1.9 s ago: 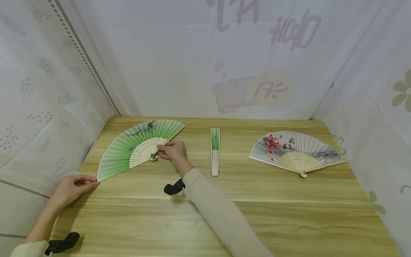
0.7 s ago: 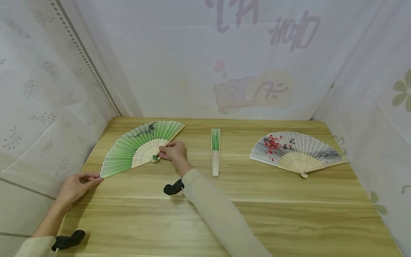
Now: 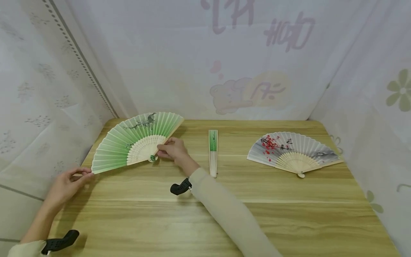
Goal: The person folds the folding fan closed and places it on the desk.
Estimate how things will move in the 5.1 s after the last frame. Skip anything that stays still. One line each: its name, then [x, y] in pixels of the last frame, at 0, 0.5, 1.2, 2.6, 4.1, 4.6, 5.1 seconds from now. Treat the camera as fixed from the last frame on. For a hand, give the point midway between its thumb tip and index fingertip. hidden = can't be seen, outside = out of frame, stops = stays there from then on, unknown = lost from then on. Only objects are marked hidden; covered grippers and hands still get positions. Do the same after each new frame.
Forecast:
green folding fan: [137, 138] [156, 123] [202, 114] [218, 118] [214, 127] [213, 129] [212, 130]
left hand: [85, 175] [103, 154] [146, 131] [164, 122] [170, 122] stops
right hand: [154, 146] [172, 134] [215, 130] [229, 139] [223, 145] stops

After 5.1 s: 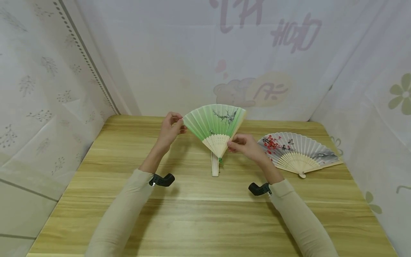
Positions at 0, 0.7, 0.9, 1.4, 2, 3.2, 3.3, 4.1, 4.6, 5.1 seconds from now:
left hand: [177, 120] [181, 119] [182, 119] [186, 118] [193, 117] [197, 116] stops

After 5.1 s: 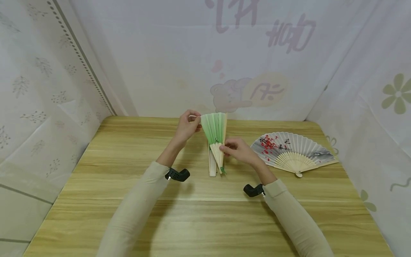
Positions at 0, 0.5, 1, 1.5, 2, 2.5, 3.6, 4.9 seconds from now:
left hand: [194, 117] [194, 120] [196, 120] [202, 124] [209, 140] [209, 142] [212, 143] [211, 146]

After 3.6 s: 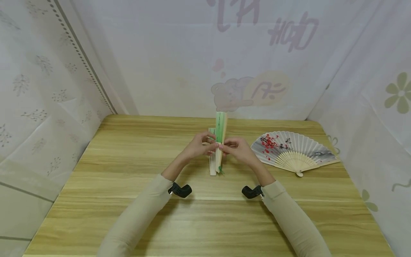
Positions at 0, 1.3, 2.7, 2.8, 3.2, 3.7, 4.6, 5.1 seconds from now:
green folding fan: [220, 138] [218, 139] [209, 141] [208, 141] [202, 144] [195, 147] [192, 150] [192, 150]
left hand: [212, 143] [211, 145] [202, 145] [201, 145] [194, 148] [187, 150] [185, 149] [207, 146]
right hand: [215, 148] [213, 150] [205, 148] [204, 149] [197, 152] [191, 154] [197, 154] [219, 147]

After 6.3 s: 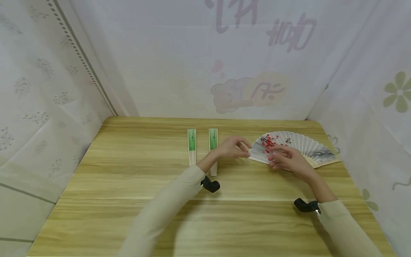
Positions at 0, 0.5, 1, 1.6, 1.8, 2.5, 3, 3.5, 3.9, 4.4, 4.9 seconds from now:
left hand: [245, 152] [249, 160] [244, 159] stops
right hand: [268, 153] [284, 159] [295, 162] [304, 169] [306, 171] [311, 175] [309, 171] [306, 168] stops

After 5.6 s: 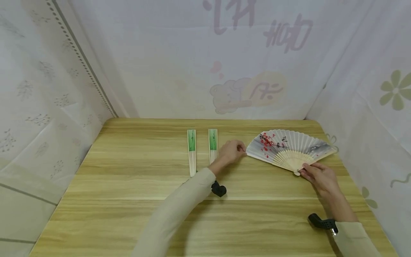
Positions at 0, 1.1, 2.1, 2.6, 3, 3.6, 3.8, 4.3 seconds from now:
white folding fan with red blossoms: [292, 149] [261, 133] [231, 126] [220, 126] [220, 124] [218, 125] stops
left hand: [241, 153] [210, 139] [177, 133] [168, 134] [166, 133] [167, 131] [168, 130] [171, 128]
right hand: [302, 165] [270, 152] [241, 143] [231, 142] stops

